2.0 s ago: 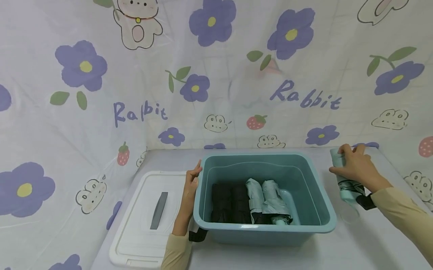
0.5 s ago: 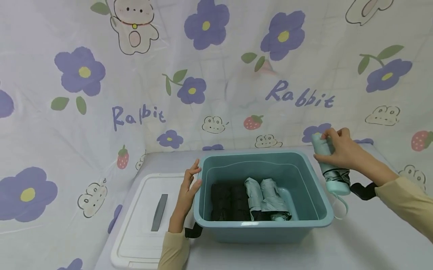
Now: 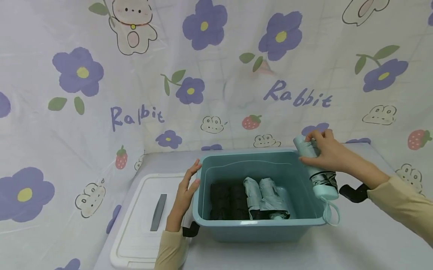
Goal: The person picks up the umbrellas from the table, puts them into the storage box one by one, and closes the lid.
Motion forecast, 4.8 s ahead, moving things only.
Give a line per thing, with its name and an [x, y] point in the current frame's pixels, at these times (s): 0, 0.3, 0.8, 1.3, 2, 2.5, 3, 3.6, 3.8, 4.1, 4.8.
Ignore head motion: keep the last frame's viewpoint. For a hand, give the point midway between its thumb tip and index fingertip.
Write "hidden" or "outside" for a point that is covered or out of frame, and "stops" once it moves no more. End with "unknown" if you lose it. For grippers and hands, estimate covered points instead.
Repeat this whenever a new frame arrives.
light blue folded umbrella: [315, 167] [307, 174] [297, 180] [291, 188] [290, 194] [289, 198] stops
left hand: [205, 169] [204, 169] [204, 169] [204, 169] [204, 169] [204, 169] [204, 170] [201, 170] [198, 175] [191, 184] [172, 196]
right hand: [299, 149] [290, 154] [281, 160] [275, 166] [273, 171] [272, 178] [275, 176] [273, 176] [273, 170] [277, 161] [288, 157]

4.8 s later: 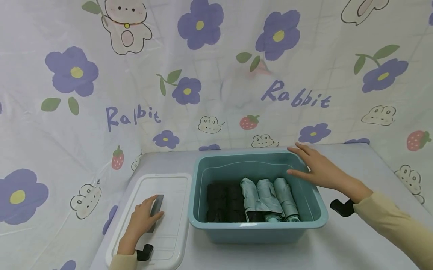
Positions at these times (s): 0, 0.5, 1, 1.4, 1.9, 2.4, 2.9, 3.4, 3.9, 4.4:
white box lid with gray handle: [155, 214] [155, 214] [154, 213] [151, 211] [144, 206] [140, 200] [137, 196] [142, 193] [156, 193] [174, 192]
left hand: [168, 197] [166, 200] [166, 200] [162, 199] [156, 194] [152, 188] [151, 185] [155, 183] [171, 185] [185, 185]

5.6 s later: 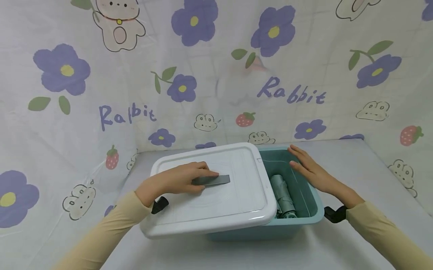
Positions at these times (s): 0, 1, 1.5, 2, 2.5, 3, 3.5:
white box lid with gray handle: [206, 181] [232, 178] [242, 178] [249, 179] stops
left hand: [214, 177] [237, 175] [247, 174] [253, 176] [221, 164] [205, 162] unknown

